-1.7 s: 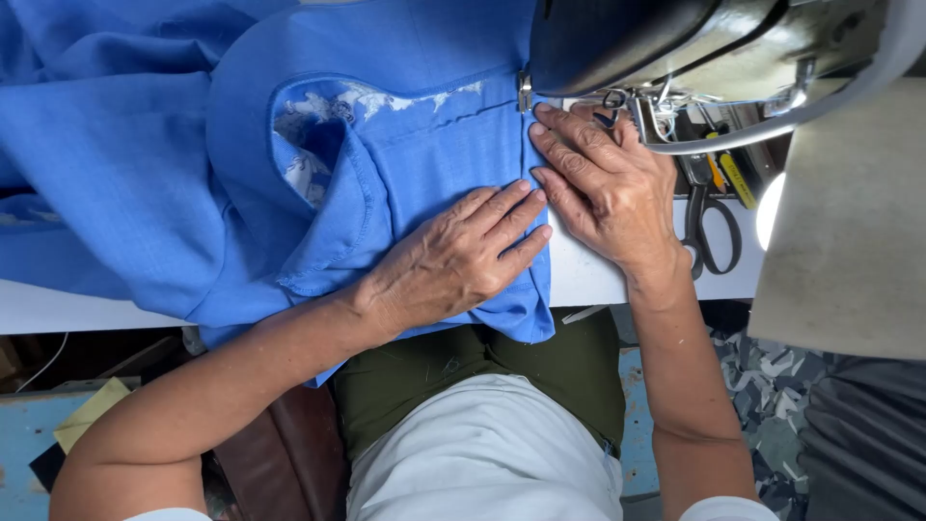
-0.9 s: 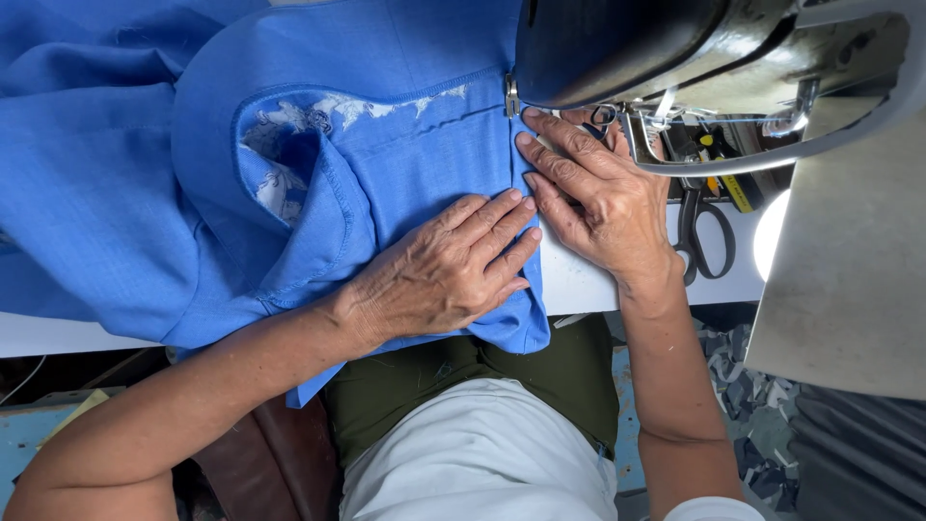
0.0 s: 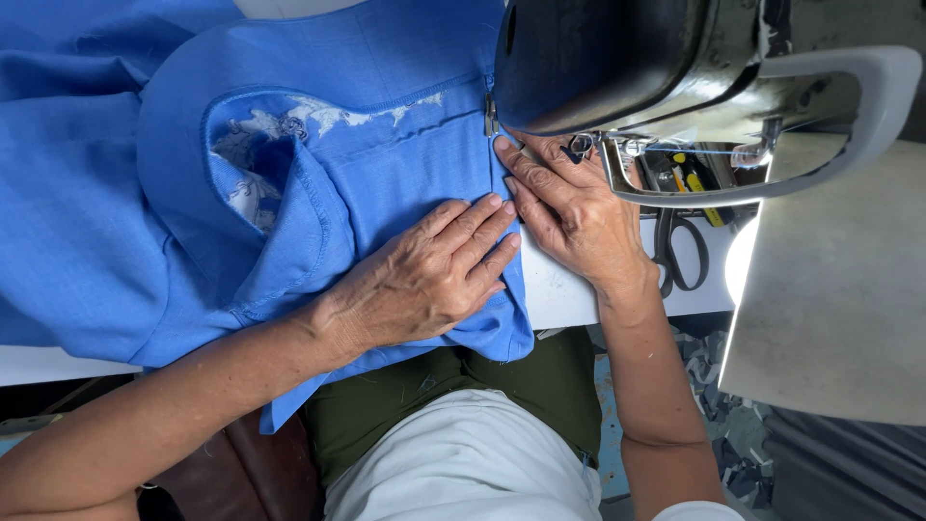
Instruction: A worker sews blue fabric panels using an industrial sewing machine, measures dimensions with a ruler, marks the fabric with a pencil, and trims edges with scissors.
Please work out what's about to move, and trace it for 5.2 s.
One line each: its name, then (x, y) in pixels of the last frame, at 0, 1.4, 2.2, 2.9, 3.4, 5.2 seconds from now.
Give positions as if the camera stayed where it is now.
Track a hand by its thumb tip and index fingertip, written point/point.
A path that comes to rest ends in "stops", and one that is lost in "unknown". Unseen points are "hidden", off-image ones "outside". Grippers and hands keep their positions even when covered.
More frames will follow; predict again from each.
blue fabric garment: (260, 195) (256, 200) (259, 179) (251, 180) (247, 200) (276, 247)
left hand: (503, 282)/(518, 238) (502, 269)/(517, 229) (506, 242)/(516, 200) (488, 202)/(501, 177) unknown
right hand: (513, 175)/(500, 143) (542, 183)/(495, 161) (547, 182)/(498, 145) (541, 172)/(498, 137) (533, 177)/(489, 141) (565, 195)/(547, 155)

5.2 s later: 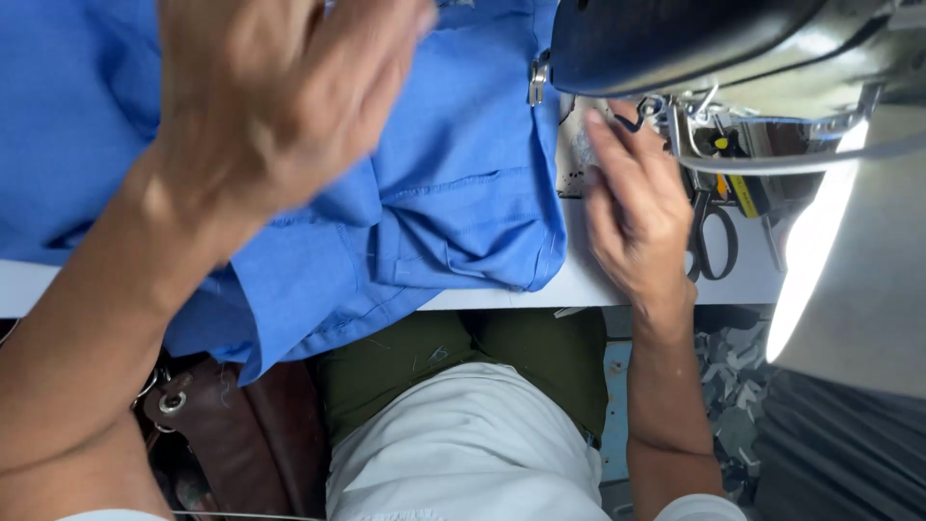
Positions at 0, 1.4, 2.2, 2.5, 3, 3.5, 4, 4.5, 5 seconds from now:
blue fabric garment: (333, 188) (311, 188) (312, 184) (311, 184) (314, 167) (281, 161) (281, 156) (283, 150) (287, 140)
left hand: (434, 19)/(444, 22) (511, 219)/(522, 217) (495, 197)/(490, 221) (511, 205)/(533, 205) (506, 211)/(546, 204) (509, 219)/(545, 198) (513, 218)/(545, 195) (513, 202)/(547, 182) (506, 179)/(549, 157)
right hand: (607, 170)/(595, 126) (552, 275)/(556, 221) (539, 278)/(538, 216) (540, 278)/(536, 216) (544, 166)/(553, 109) (537, 190)/(545, 126) (539, 182)/(545, 137) (548, 173)/(545, 129) (556, 163)/(550, 117)

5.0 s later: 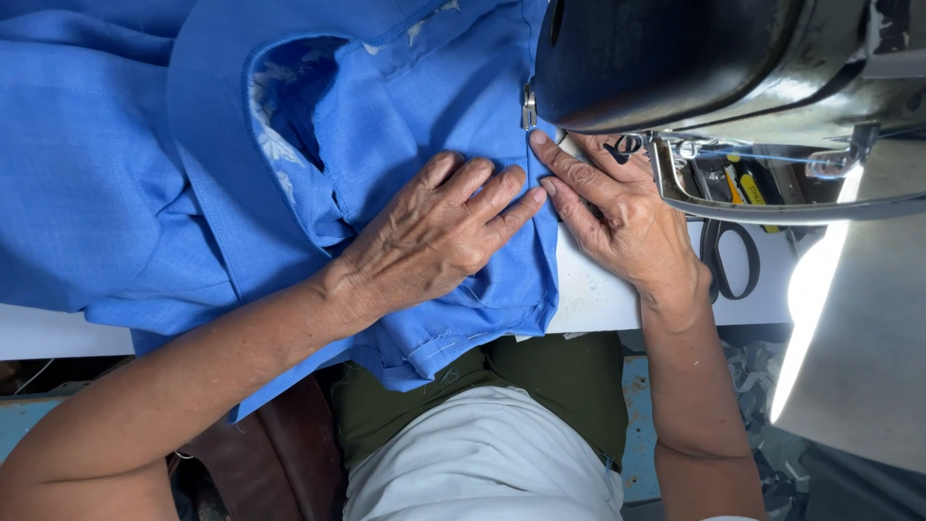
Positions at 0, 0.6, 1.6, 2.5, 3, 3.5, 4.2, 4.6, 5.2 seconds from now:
blue fabric garment: (275, 181) (286, 181) (279, 178) (269, 147) (224, 261) (256, 292) (305, 297) (296, 325) (295, 310)
left hand: (497, 208)/(540, 183) (503, 179)/(515, 177) (508, 198)/(531, 183) (500, 146)/(529, 137) (474, 137)/(511, 137) unknown
right hand: (552, 185)/(543, 140) (560, 194)/(537, 169) (568, 191)/(533, 164) (576, 180)/(538, 130) (544, 222)/(529, 174) (381, 414)/(363, 402) (440, 489)/(427, 466) (569, 397)/(566, 354) (526, 396)/(523, 378)

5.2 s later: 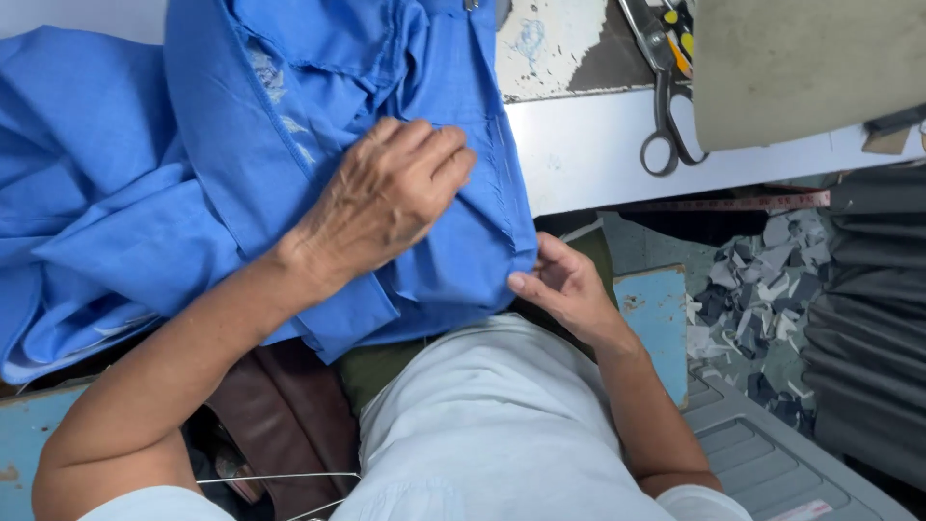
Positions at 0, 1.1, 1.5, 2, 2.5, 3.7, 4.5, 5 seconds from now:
blue fabric garment: (268, 188) (274, 171) (257, 178) (250, 172) (251, 168) (248, 160) (251, 157) (251, 152)
left hand: (451, 152)/(453, 156) (440, 134)/(453, 152) (453, 147)/(463, 150) (468, 156)/(482, 125) (468, 151)/(471, 134) (454, 148)/(477, 115) (453, 154)/(466, 135) (457, 155)/(474, 121)
right hand: (510, 279)/(505, 266) (683, 99)/(690, 102) (500, 192)/(518, 148) (509, 186)/(504, 134) (505, 193)/(488, 135) (498, 155)/(504, 126) (492, 175)/(478, 121) (522, 153)/(516, 119)

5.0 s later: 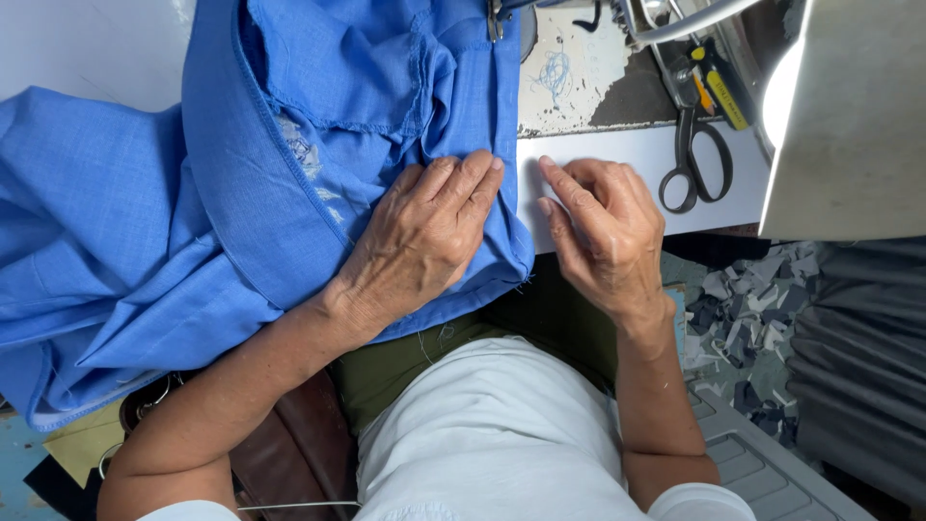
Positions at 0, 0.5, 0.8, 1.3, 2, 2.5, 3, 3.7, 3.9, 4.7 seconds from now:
blue fabric garment: (268, 203) (260, 195) (252, 200) (253, 192) (270, 178) (269, 180) (258, 177) (255, 180) (251, 173) (255, 139)
left hand: (478, 197)/(498, 165) (483, 207)/(508, 171) (481, 197)/(504, 169) (477, 191)/(506, 165) (482, 162)/(507, 126) (485, 160)/(499, 141) (480, 166)/(503, 129) (478, 160)/(500, 120) (476, 155)/(504, 107) (473, 84)/(494, 37)
right hand: (544, 196)/(540, 163) (547, 136)/(494, 126) (554, 69)/(483, 64) (549, 70)/(487, 57) (542, 125)/(512, 110) (550, 140)/(512, 124) (543, 138)/(508, 120) (539, 126)/(509, 110) (537, 119)/(507, 98) (532, 88)/(503, 37)

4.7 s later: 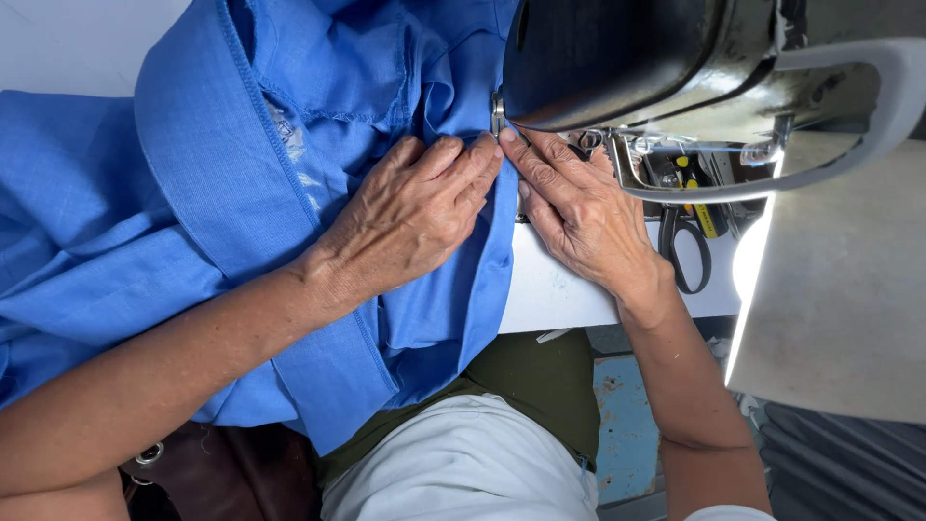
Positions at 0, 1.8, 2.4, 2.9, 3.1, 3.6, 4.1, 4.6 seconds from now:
blue fabric garment: (260, 210) (327, 234) (272, 261) (278, 277) (281, 266) (281, 266) (279, 276) (276, 275)
left hand: (475, 180)/(499, 141) (284, 123)/(309, 143) (450, 278)/(437, 292) (502, 317)/(514, 291) (485, 309)/(497, 292) (472, 298)/(494, 249) (461, 301)/(514, 291) (465, 309)/(494, 298)
right hand: (530, 182)/(507, 136) (491, 376)/(496, 342) (523, 364)/(530, 340) (541, 381)/(555, 341) (536, 380)/(533, 349) (535, 383)/(524, 342) (522, 384)/(527, 347) (533, 316)/(507, 291)

